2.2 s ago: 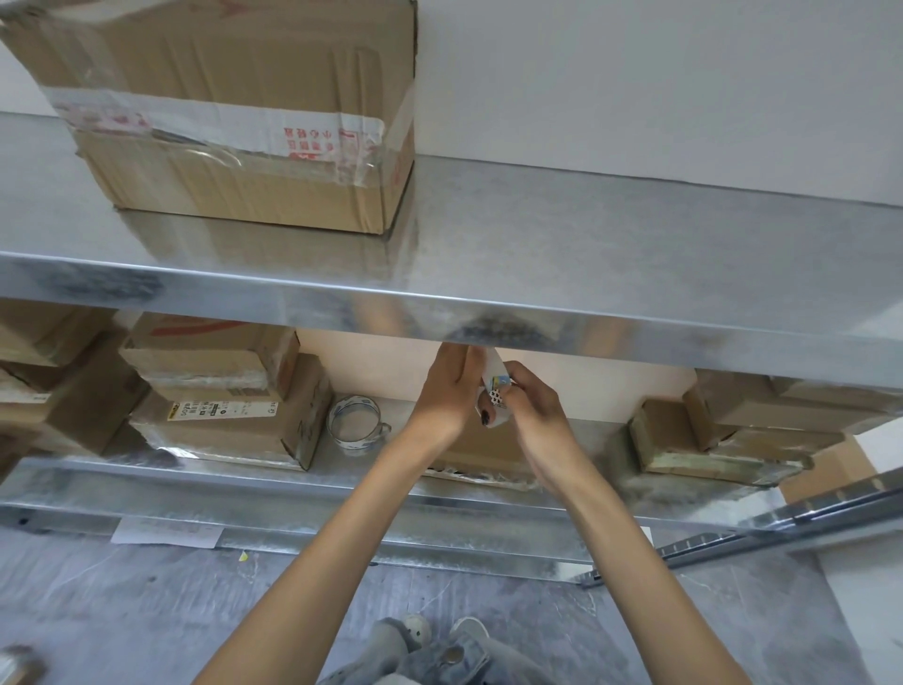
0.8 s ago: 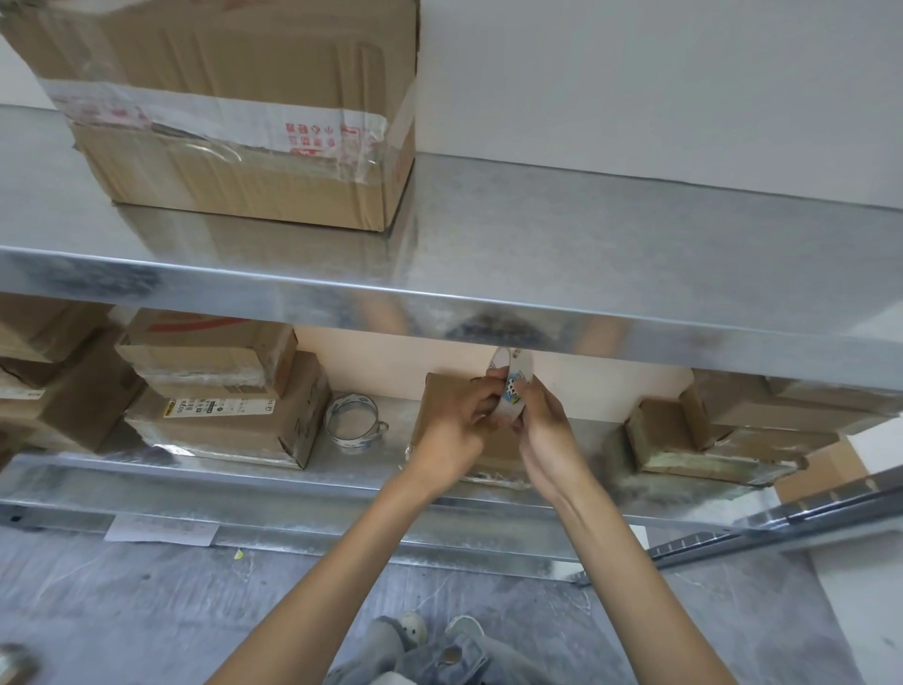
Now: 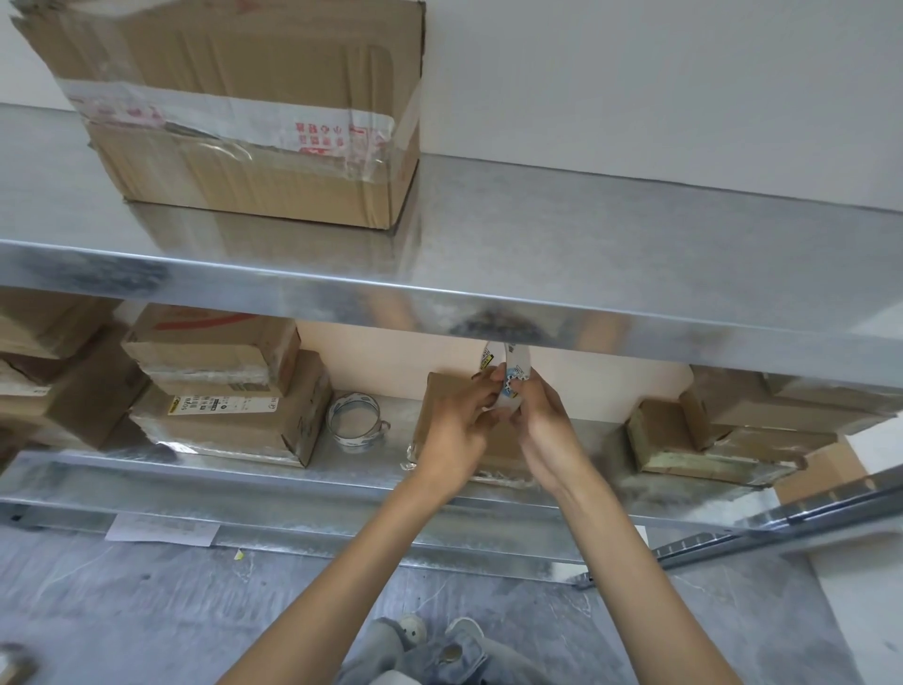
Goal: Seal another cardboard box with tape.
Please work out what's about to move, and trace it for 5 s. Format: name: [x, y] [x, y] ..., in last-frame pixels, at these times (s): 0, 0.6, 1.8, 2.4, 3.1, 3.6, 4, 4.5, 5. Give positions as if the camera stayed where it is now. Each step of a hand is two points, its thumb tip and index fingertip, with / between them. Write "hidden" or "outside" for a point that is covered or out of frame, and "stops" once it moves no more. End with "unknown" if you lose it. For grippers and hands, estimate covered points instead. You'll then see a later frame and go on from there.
clear tape roll with printed white core: [505, 376] [512, 381] [495, 389] [485, 390] [489, 392] [484, 395] [489, 398] [493, 397] [504, 396]
left hand: [493, 412]/[504, 374] [481, 354]/[465, 353] [484, 395]/[491, 379] [511, 426]/[500, 352] [510, 425]/[505, 357] [506, 431]/[501, 362] [513, 430]/[508, 364] [512, 432]/[509, 364] [523, 436]/[493, 340]
right hand: [506, 386]/[481, 372] [526, 361]/[504, 374] [495, 389]/[476, 411] [496, 379]/[485, 405] [501, 415]/[479, 405] [500, 406]/[472, 392] [500, 395]/[477, 397] [507, 413]/[478, 399] [513, 393]/[492, 384]

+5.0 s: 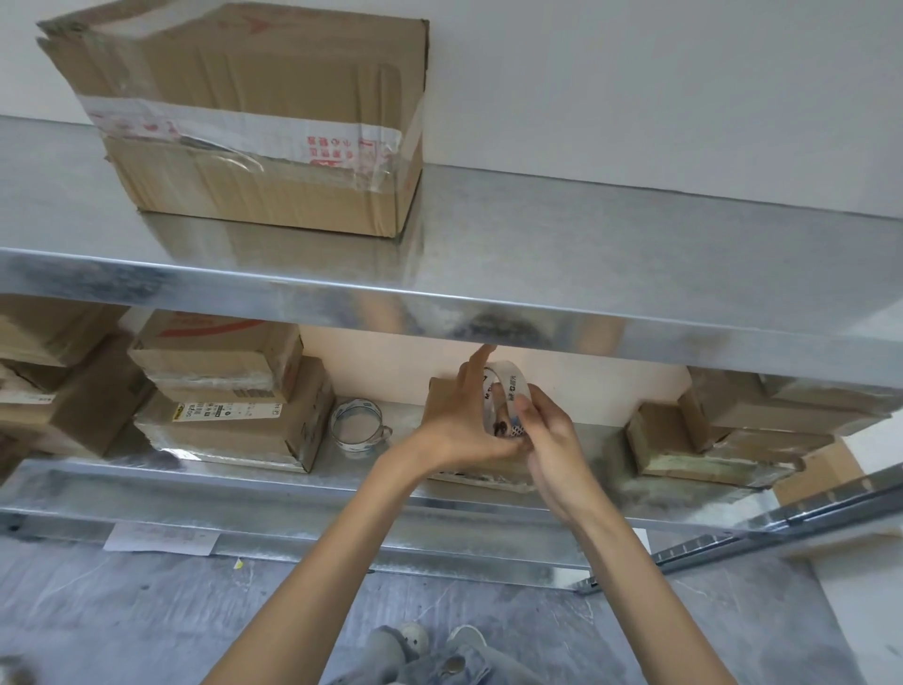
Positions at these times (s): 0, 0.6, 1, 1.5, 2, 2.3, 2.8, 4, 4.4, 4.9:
left hand: [525, 439]/[495, 345] [538, 435]/[515, 366] [537, 431]/[511, 371] [540, 441]/[520, 366] [536, 435]/[513, 366] [535, 435]/[513, 371] [533, 437]/[512, 371] [521, 431]/[504, 374] [517, 424]/[504, 375] [520, 425]/[504, 368]
right hand: [515, 396]/[494, 388] [518, 424]/[501, 386] [519, 393]/[499, 371] [518, 421]/[501, 380] [513, 394]/[497, 374] [513, 403]/[496, 375] [519, 384]/[496, 372] [518, 392]/[490, 369] [510, 398]/[488, 375] [514, 405]/[487, 381]

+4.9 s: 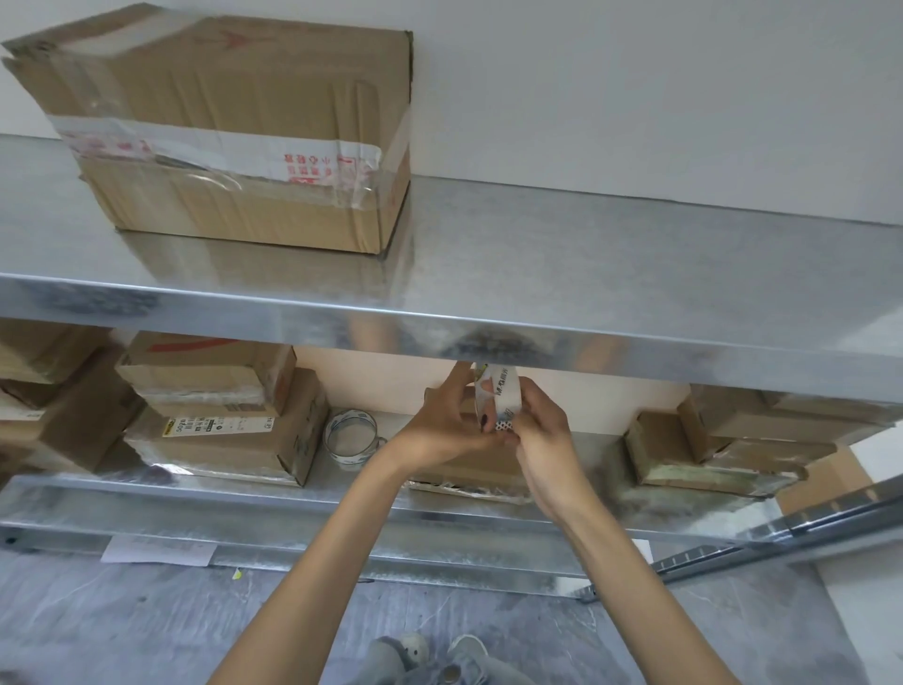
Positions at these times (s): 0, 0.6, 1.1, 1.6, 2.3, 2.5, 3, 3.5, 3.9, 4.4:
clear tape roll with printed white core: [498, 400] [515, 411] [514, 413] [517, 422] [524, 412] [526, 410] [530, 415] [534, 411] [530, 418] [529, 416]
left hand: [515, 438]/[499, 380] [509, 396]/[524, 385] [509, 401]/[509, 398] [489, 404]/[498, 402] [515, 392]/[517, 398] [506, 389]/[514, 394] [513, 388]/[518, 385] [516, 389]/[510, 388] [501, 385]/[504, 394] [517, 393]/[511, 378]
right hand: [508, 419]/[481, 395] [517, 405]/[496, 385] [520, 424]/[500, 411] [528, 424]/[501, 410] [532, 415]/[509, 403] [529, 410]/[505, 382] [515, 426]/[509, 429] [520, 425]/[520, 435] [521, 422]/[516, 435] [520, 417]/[511, 426]

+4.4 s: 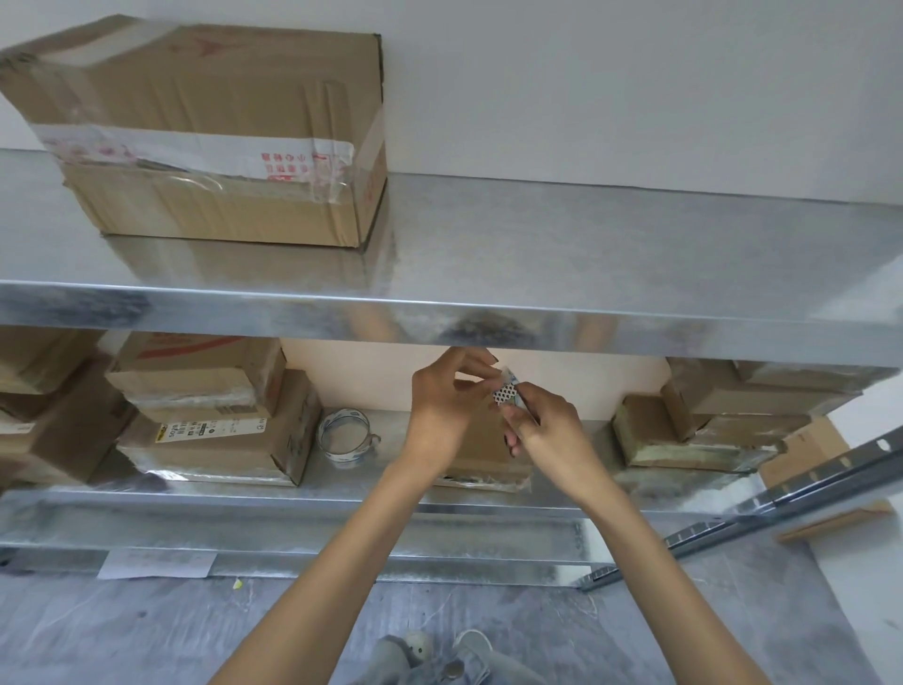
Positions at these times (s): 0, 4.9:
clear tape roll with printed white core: [514, 401] [499, 531]
right hand: [505, 403]/[497, 411] [506, 478]/[489, 527]

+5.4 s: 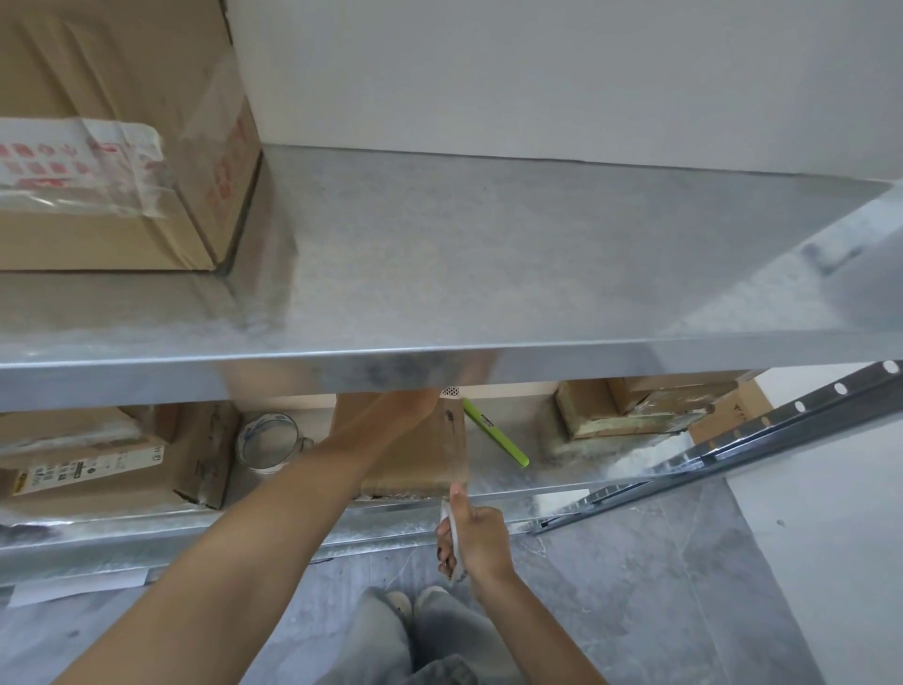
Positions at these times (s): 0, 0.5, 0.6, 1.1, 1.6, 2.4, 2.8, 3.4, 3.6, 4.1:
clear tape roll with printed white core: [451, 541] [468, 552] [473, 552] [469, 548] [475, 541] [477, 462] [469, 495] [470, 508] stops
small flat cardboard box with shipping label: [405, 449] [405, 449] [405, 449] [405, 449] [402, 488] [398, 469] [396, 461] [397, 458] [396, 459] [390, 461]
right hand: [453, 482]/[440, 539] [462, 489]/[454, 548] [466, 491]/[458, 548] [463, 487]/[456, 545] [463, 480]/[459, 535] [474, 416]/[454, 459] [468, 440]/[449, 493] [464, 457]/[447, 500] stops

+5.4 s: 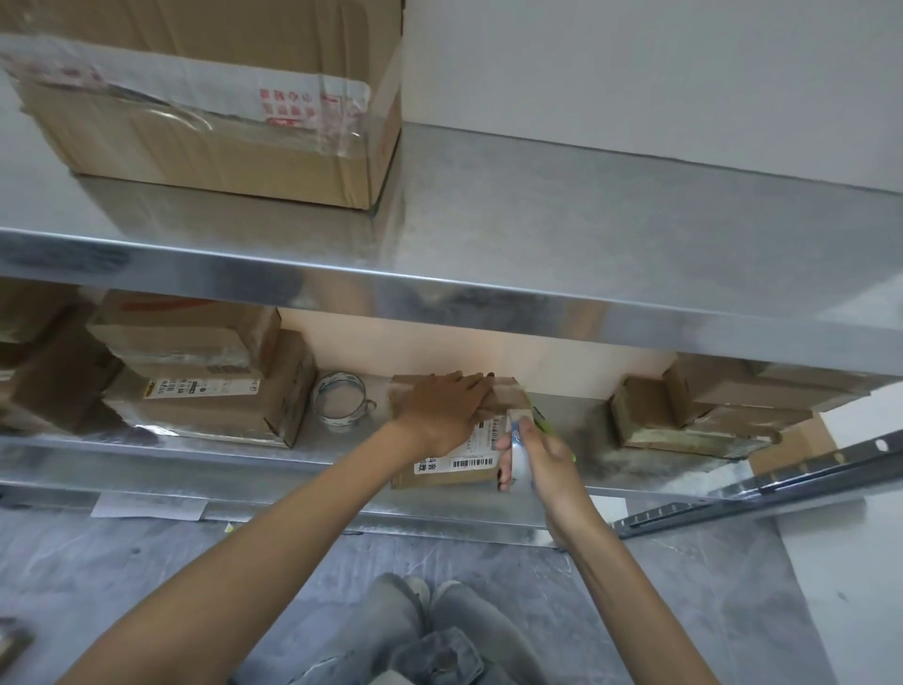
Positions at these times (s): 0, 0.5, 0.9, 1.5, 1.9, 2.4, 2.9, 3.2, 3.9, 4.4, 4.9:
clear tape roll with printed white core: [518, 452] [512, 497] [505, 503] [498, 500] [499, 512] [499, 513] [495, 511] [502, 516] [511, 490] [508, 511] [506, 510]
small flat cardboard box with shipping label: [459, 431] [456, 425] [457, 424] [457, 420] [454, 429] [453, 432] [450, 430] [437, 447] [457, 425] [458, 418] [457, 412]
left hand: [484, 405]/[491, 374] [485, 388]/[486, 373] [478, 385]/[482, 373] [482, 375]/[483, 375] [476, 391]/[481, 398] [514, 405]/[508, 390] [493, 378]/[508, 382] [461, 491]/[472, 391] [476, 385]/[477, 390] [471, 379]/[469, 392] [526, 394]/[489, 399]
right hand: [524, 415]/[499, 449] [521, 442]/[496, 489] [516, 450]/[498, 496] [503, 441]/[492, 496] [503, 448]/[493, 497] [506, 453]/[492, 496] [505, 447]/[492, 491] [495, 447]/[491, 500] [519, 446]/[496, 488] [510, 457]/[500, 512] [506, 451]/[499, 501]

